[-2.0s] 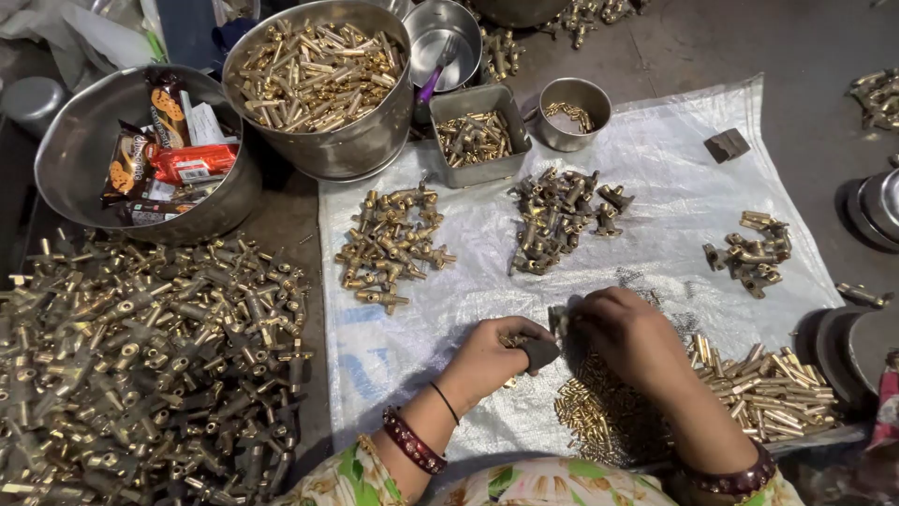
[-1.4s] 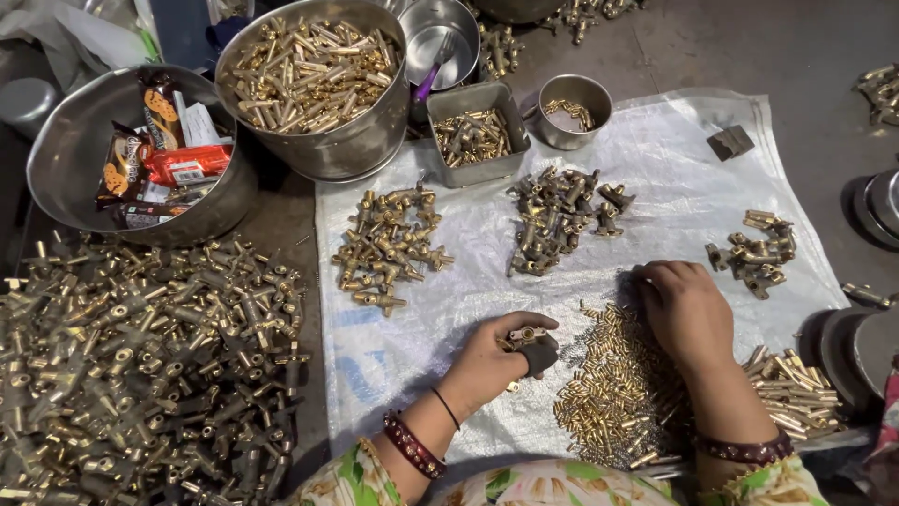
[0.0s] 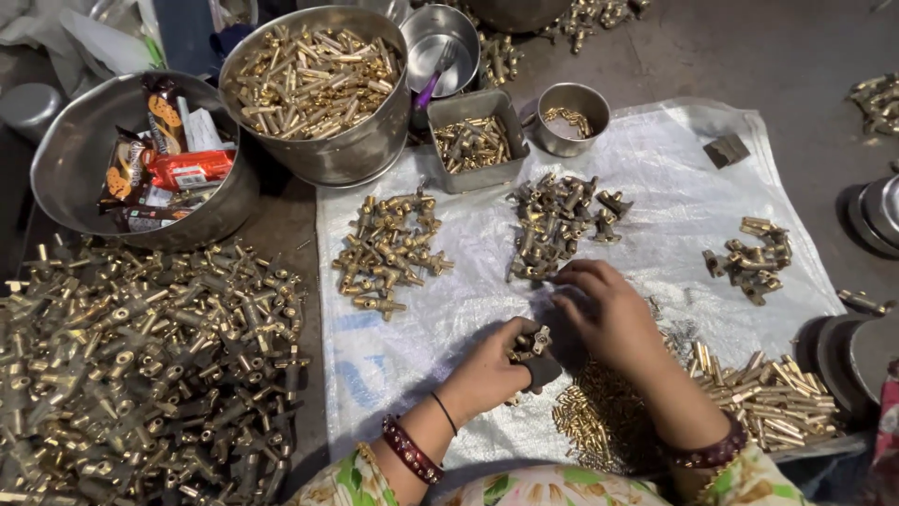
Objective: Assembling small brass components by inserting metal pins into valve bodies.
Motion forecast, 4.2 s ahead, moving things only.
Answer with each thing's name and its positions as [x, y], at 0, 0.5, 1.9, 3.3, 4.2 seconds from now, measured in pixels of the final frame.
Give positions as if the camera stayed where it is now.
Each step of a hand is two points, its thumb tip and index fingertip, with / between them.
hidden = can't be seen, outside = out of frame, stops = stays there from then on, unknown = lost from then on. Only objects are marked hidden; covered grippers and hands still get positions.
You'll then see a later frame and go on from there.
bunch of brass valve bodies: [531, 344] [504, 338] [553, 356] [535, 349] [533, 380]
left hand: [551, 369]/[546, 338] [529, 338]/[538, 325] [570, 372]/[577, 347] [550, 366]/[551, 346] [544, 354]/[556, 363]
right hand: [562, 303]/[560, 282] [596, 287]/[597, 277] [709, 358]/[722, 346] [580, 346]/[570, 328] [565, 361]/[552, 325]

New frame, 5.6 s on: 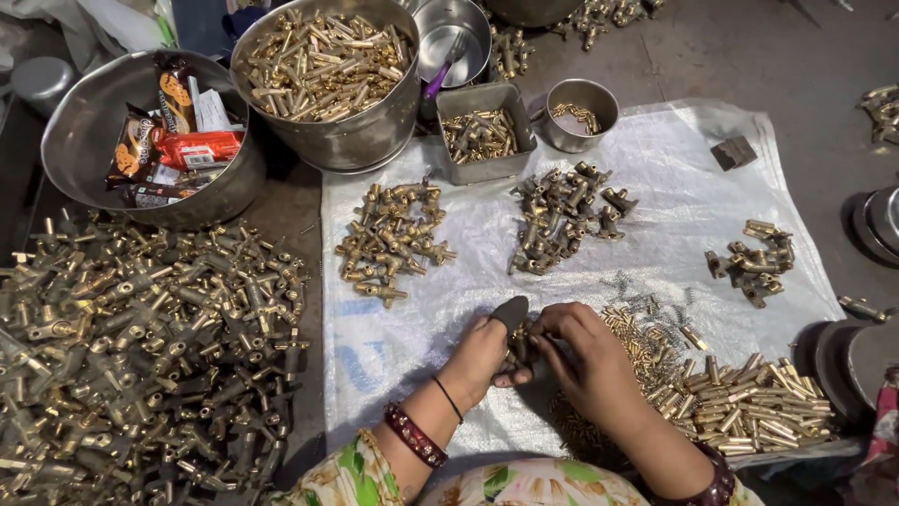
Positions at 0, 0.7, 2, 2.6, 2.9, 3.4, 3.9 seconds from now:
bunch of brass valve bodies: [515, 350] [499, 333] [520, 343] stops
left hand: [518, 302]/[531, 338] [503, 307]/[504, 331] [541, 353]/[556, 345] [542, 350]/[559, 342] [541, 353]/[558, 345] [531, 357]/[558, 345] [534, 363]/[547, 347]
right hand: [541, 345]/[542, 329] [538, 275]/[535, 252] [592, 290]/[594, 272] [584, 286]/[576, 263] [551, 279]/[552, 251] [566, 294]/[562, 273] [540, 344]/[542, 329]

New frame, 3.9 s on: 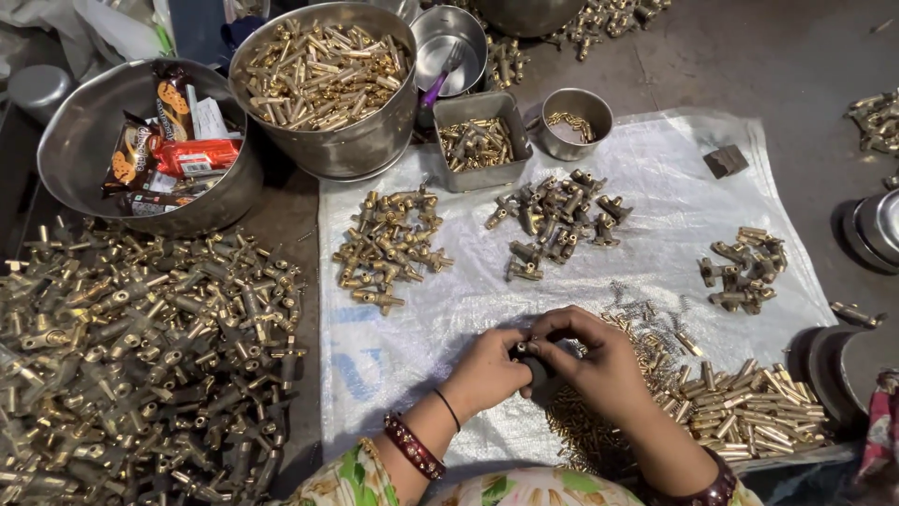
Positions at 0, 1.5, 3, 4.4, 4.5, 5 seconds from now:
bunch of brass valve bodies: [523, 351] [532, 349] [522, 377] [507, 353] stops
left hand: [530, 371]/[543, 355] [534, 370]/[563, 357] [545, 346]/[550, 376] [506, 307]/[525, 342] [506, 308]/[524, 340] [508, 322]/[524, 335]
right hand: [537, 353]/[538, 337] [684, 340]/[694, 327] [585, 343]/[581, 328] [553, 342]/[549, 326] [545, 347]/[547, 327] [536, 338]/[541, 323]

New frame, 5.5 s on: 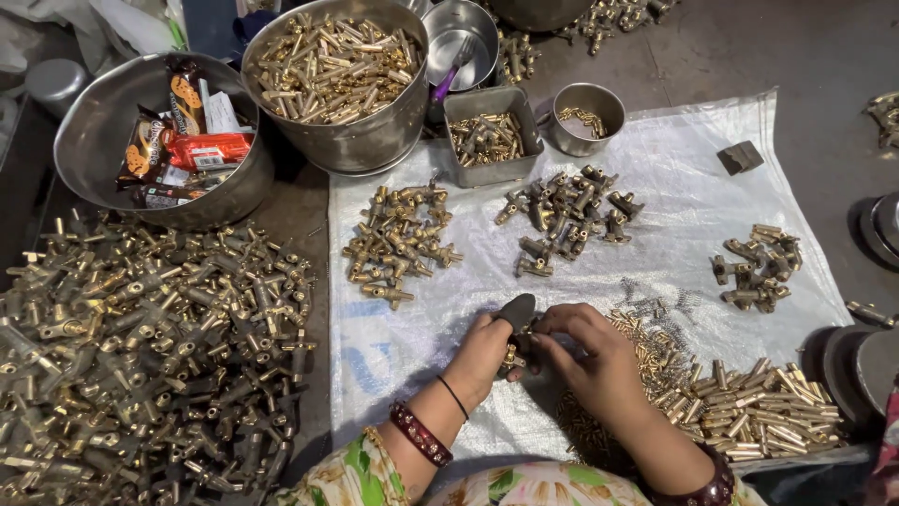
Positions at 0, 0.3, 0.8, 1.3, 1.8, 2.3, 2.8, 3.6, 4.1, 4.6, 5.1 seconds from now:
bunch of brass valve bodies: [515, 351] [515, 353] [515, 349] [514, 354] [518, 357] [515, 335] [533, 334] [530, 340] [534, 343] [548, 350] [519, 381]
left hand: [518, 311]/[534, 325] [520, 314]/[535, 328] [519, 307]/[535, 328] [526, 310]/[540, 337] [539, 320]/[543, 354] [548, 329]/[553, 313] [552, 345]/[557, 323] [550, 342]/[558, 334] [547, 352]/[559, 344] [548, 372]/[560, 357] [546, 350]/[558, 362]
right hand: [542, 343]/[544, 328] [539, 345]/[543, 328] [541, 343]/[543, 325] [540, 344]/[543, 329] [541, 280]/[542, 256] [622, 277]/[619, 260] [624, 285]/[623, 273] [600, 332]/[595, 320] [701, 357]/[715, 346] [579, 339]/[568, 328] [574, 361]/[571, 341]

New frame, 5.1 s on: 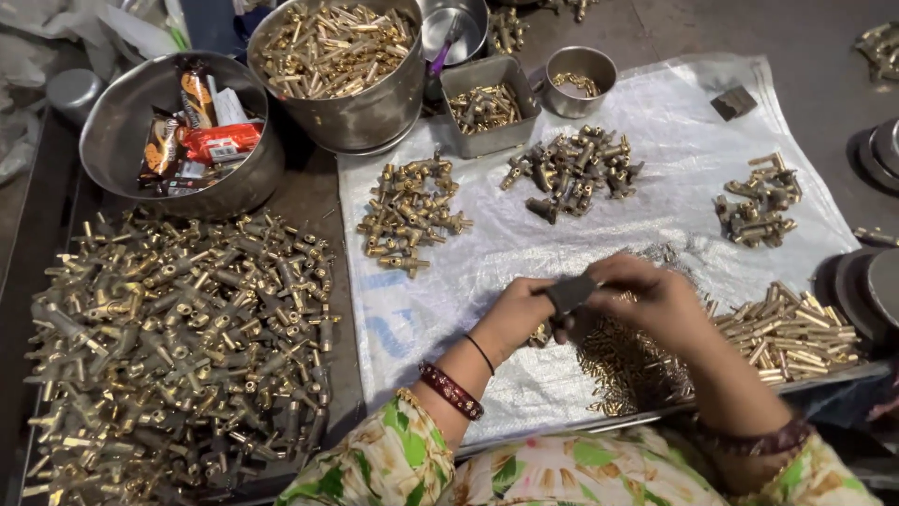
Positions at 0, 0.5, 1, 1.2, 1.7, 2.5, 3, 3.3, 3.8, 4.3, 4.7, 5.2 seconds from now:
bunch of brass valve bodies: [545, 326] [540, 302] [539, 301] [537, 300] [545, 267] [546, 299] [535, 287] [520, 263] [551, 268] [557, 265] [568, 271] [567, 279]
dark brass valve body: [541, 209] [541, 209] [541, 209] [541, 209] [541, 209] [541, 209] [553, 211] [545, 228] hidden hidden hidden hidden
left hand: [569, 293]/[581, 305] [555, 261]/[564, 290] [553, 260]/[566, 286] [552, 263]/[565, 286] [540, 217]/[564, 246] [541, 260]/[561, 268] [541, 261]/[547, 262] [551, 261]/[526, 225] [567, 255]/[573, 238] [576, 274]/[578, 259] [587, 283]/[584, 265] [583, 290]/[576, 261]
right hand: [596, 301]/[592, 283] [619, 266]/[624, 248] [623, 270]/[623, 249] [630, 270]/[628, 257] [584, 234]/[582, 221] [570, 284]/[571, 271] [559, 223]/[565, 189] [574, 233]/[566, 206] [608, 199]/[607, 185] [592, 216]/[593, 199] [588, 222]/[578, 206] [608, 246]/[602, 218]

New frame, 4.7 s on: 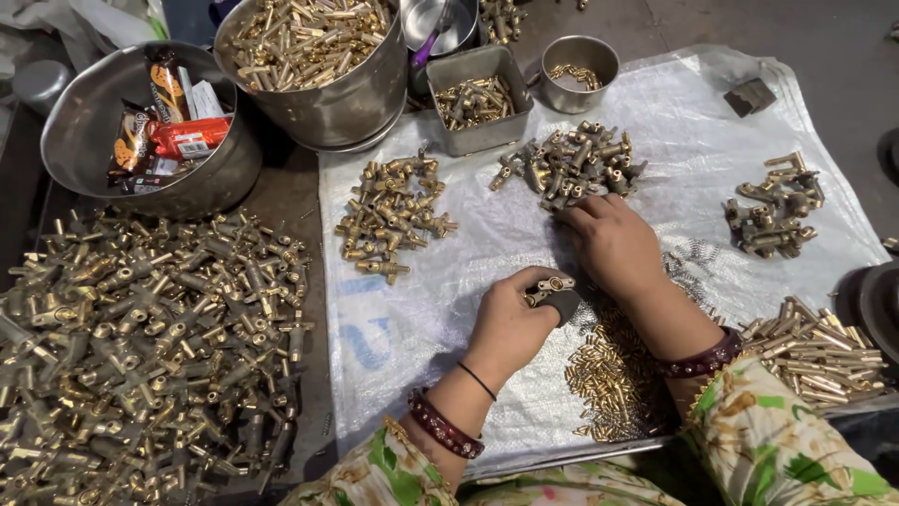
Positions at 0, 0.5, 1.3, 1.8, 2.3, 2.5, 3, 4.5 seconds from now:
bunch of brass valve bodies: [549, 288] [547, 296] [466, 282] [142, 259] hidden hidden hidden hidden
brass pin: hidden hidden hidden hidden [558, 247] [557, 278] [562, 280] hidden
left hand: [569, 301]/[566, 282] [564, 310]/[557, 277] [478, 306]/[492, 260] [164, 268]/[136, 255] [544, 302]/[554, 279] [552, 312]/[552, 282] [557, 322]/[572, 301] [534, 271]/[552, 311]
right hand: [575, 234]/[564, 215] [588, 263]/[583, 232] [731, 277]/[749, 247] [783, 316]/[797, 306] [572, 246]/[557, 231] [572, 265]/[560, 256] [576, 264]/[567, 256] [610, 291]/[598, 278]

